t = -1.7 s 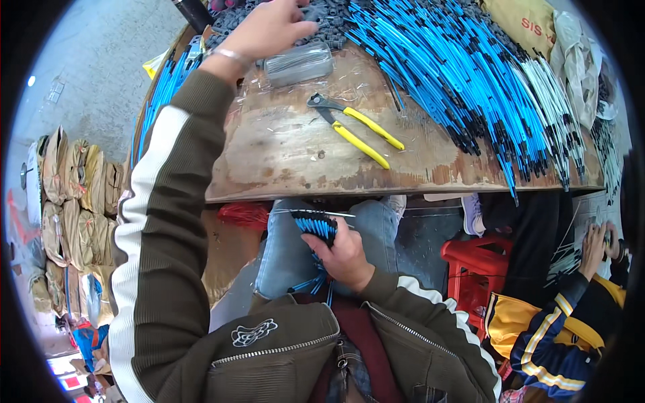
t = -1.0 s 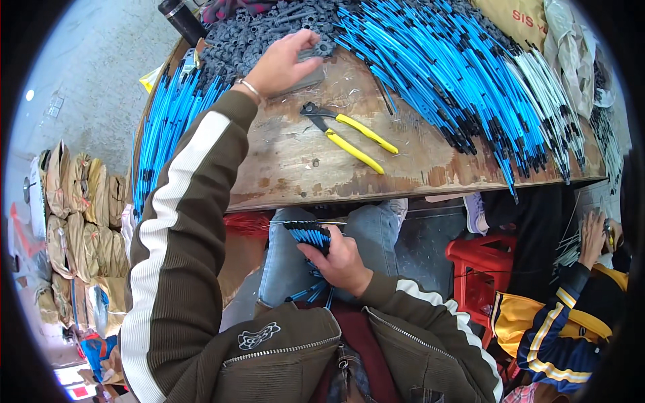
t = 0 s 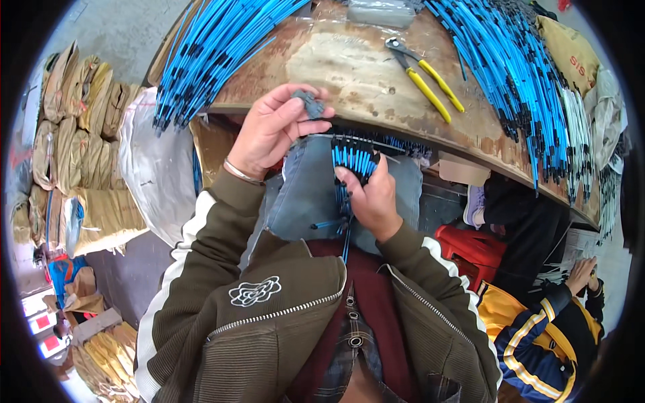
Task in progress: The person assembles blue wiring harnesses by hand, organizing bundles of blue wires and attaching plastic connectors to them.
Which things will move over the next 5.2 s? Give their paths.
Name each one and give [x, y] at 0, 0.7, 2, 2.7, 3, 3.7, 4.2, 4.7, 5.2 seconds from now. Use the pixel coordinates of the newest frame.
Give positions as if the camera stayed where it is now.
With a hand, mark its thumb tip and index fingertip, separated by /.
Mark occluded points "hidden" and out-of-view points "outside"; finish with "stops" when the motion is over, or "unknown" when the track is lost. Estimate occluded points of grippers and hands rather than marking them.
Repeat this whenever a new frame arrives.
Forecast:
bundle of blue rods with black tips: [351, 173] [350, 173] [342, 167] [331, 170] [330, 167] [325, 173] [326, 181] [341, 166] [319, 171]
gray tubular slotted connector: [309, 104] [329, 119] [321, 122] [312, 123] [309, 123] [304, 132] [307, 149] [333, 109] [303, 127]
left hand: [296, 97]/[315, 82] [314, 114]/[332, 97] [321, 141]/[319, 109] [313, 145]/[311, 115] [309, 144]/[308, 113] [301, 152]/[303, 115] [299, 162]/[313, 132] [331, 124]/[322, 107] [306, 145]/[299, 120]
right hand: [340, 170]/[358, 151] [344, 165]/[359, 150] [336, 158]/[351, 142] [327, 162]/[343, 143] [327, 158]/[343, 139] [322, 153]/[334, 148] [322, 164]/[318, 162] [341, 130]/[342, 132] [322, 159]/[336, 156]

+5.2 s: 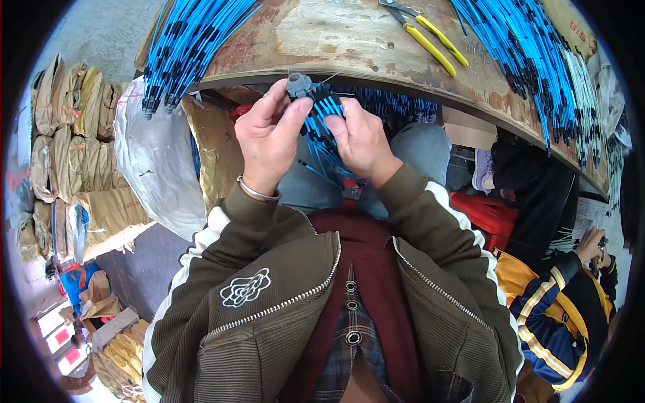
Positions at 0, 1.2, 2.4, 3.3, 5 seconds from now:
bundle of blue rods with black tips: [321, 131] [303, 147] [313, 151] [322, 170] [337, 191]
gray tubular slotted connector: [299, 87] [270, 98] [275, 111] [313, 120] [338, 145]
yellow-handled cutting pliers: [421, 30] [421, 30] [408, 21] [397, 116] [410, 171]
left hand: [304, 104]/[295, 80] [295, 108]/[285, 86] [303, 114]/[300, 110] [351, 152]/[338, 117] [370, 181]/[373, 151]
right hand: [322, 119]/[338, 116] [297, 123]/[300, 114] [421, 25]/[434, 10] [420, 118]/[388, 110] [440, 213]/[410, 172]

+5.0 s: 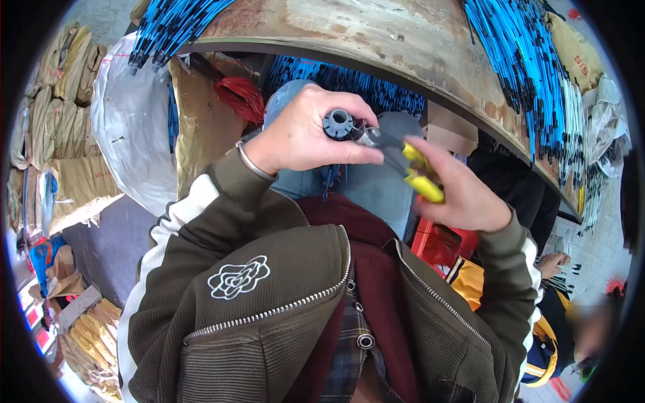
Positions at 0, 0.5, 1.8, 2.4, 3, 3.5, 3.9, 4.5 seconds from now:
gray tubular slotted connector: [339, 124] [336, 126] [329, 107] [330, 128] [330, 124] [338, 129] [339, 135] [330, 113]
yellow-handled cutting pliers: [405, 161] [401, 168] [413, 138] [388, 189] [393, 173] [395, 173] [403, 176] [389, 168]
left hand: [367, 166]/[374, 135] [365, 162]/[368, 137] [353, 147]/[360, 116] [344, 175]/[363, 137] [350, 178]/[361, 138] [354, 180]/[366, 145] [364, 174]/[368, 144] [353, 153]/[359, 125]
right hand: [430, 207]/[406, 163] [418, 198]/[405, 176] [431, 146]/[412, 127] [409, 214]/[391, 160] [403, 230]/[393, 184] [414, 221]/[400, 168] [435, 209]/[416, 162] [406, 202]/[399, 171]

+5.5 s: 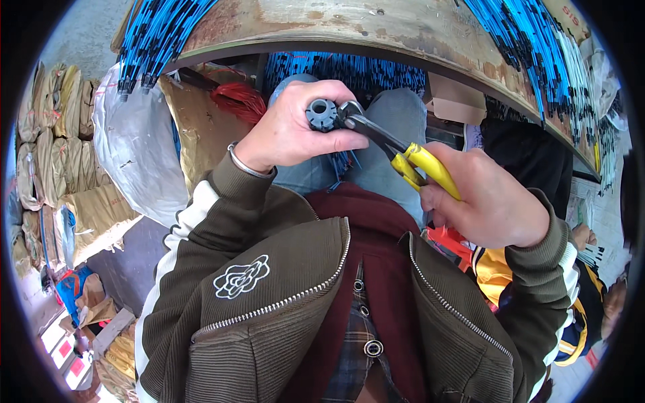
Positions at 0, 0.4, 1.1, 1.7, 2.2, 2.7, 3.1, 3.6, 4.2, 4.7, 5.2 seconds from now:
bundle of blue rods with black tips: [339, 161] [336, 158] [338, 137] [381, 97] [376, 147] [377, 160] [377, 114] [381, 129] [389, 141] [382, 131] [388, 133]
gray tubular slotted connector: [321, 114] [319, 106] [314, 84] [229, 79] hidden hidden hidden hidden hidden hidden hidden
yellow-handled cutting pliers: [400, 153] [403, 143] [437, 24] [440, 32] stops
left hand: [352, 146]/[352, 119] [355, 141]/[350, 114] [349, 103]/[346, 91] [220, 59]/[234, 58] [352, 143]/[360, 126] [348, 157]/[357, 147] [355, 123]/[358, 119] [361, 146]/[360, 142] [361, 148]/[358, 147] [352, 124]/[346, 125] [361, 127]/[355, 128]
right hand: [427, 196]/[421, 175] [430, 181]/[415, 150] [439, 43]/[451, 23] [396, 126]/[432, 59] [368, 166]/[378, 134] [368, 179]/[369, 145] [372, 123]/[380, 103] [375, 142]/[378, 116] [381, 117]/[390, 108] [382, 112]/[393, 103] [396, 110]/[405, 106]

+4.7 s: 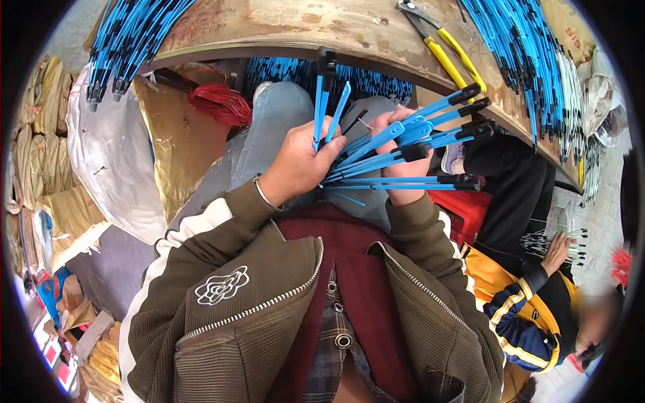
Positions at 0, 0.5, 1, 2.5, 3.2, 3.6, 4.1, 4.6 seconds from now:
bundle of blue rods with black tips: [373, 151] [379, 153] [372, 139] [334, 189] [337, 185] [332, 168] [361, 160] [362, 126]
left hand: [341, 141]/[334, 141] [350, 145]/[343, 145] [353, 138]/[352, 132] [329, 211]/[338, 189] [331, 183]/[336, 162] [331, 159]/[330, 146] [354, 165]/[357, 134] outside
right hand: [374, 130]/[387, 121] [390, 129]/[400, 126] [379, 125]/[393, 113] [338, 204]/[332, 184] [332, 193]/[333, 176] [325, 174]/[332, 162] [352, 162]/[352, 147] [366, 136]/[354, 117]

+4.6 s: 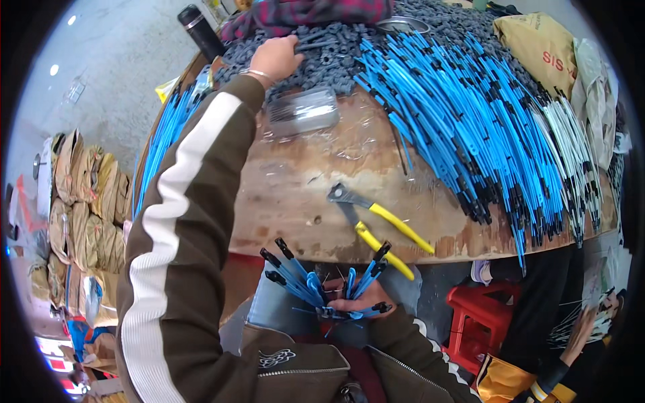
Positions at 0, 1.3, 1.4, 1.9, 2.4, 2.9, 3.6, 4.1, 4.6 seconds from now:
bundle of blue rods with black tips: [331, 297] [297, 335] [300, 333] [303, 338] [293, 342] [294, 334] [300, 333] [300, 342] [303, 347]
short gray notched connector: hidden [282, 308] [287, 313] [298, 321] [282, 333] [282, 327] [290, 322] [296, 327] [307, 337]
left hand: [303, 53]/[297, 39] [274, 314]/[281, 299] [276, 318]/[285, 301] [287, 327]/[301, 308] [273, 333]/[288, 312] [268, 337]/[286, 317] [292, 334]/[291, 316] [297, 341]/[299, 322] [300, 352]/[308, 335]
right hand: [331, 307]/[325, 289] [298, 343]/[297, 328] [300, 343]/[304, 330] [299, 345]/[295, 325] [294, 342]/[294, 317] [295, 334]/[303, 308] [311, 335]/[309, 313] [308, 344]/[310, 335] [312, 347]/[316, 333]

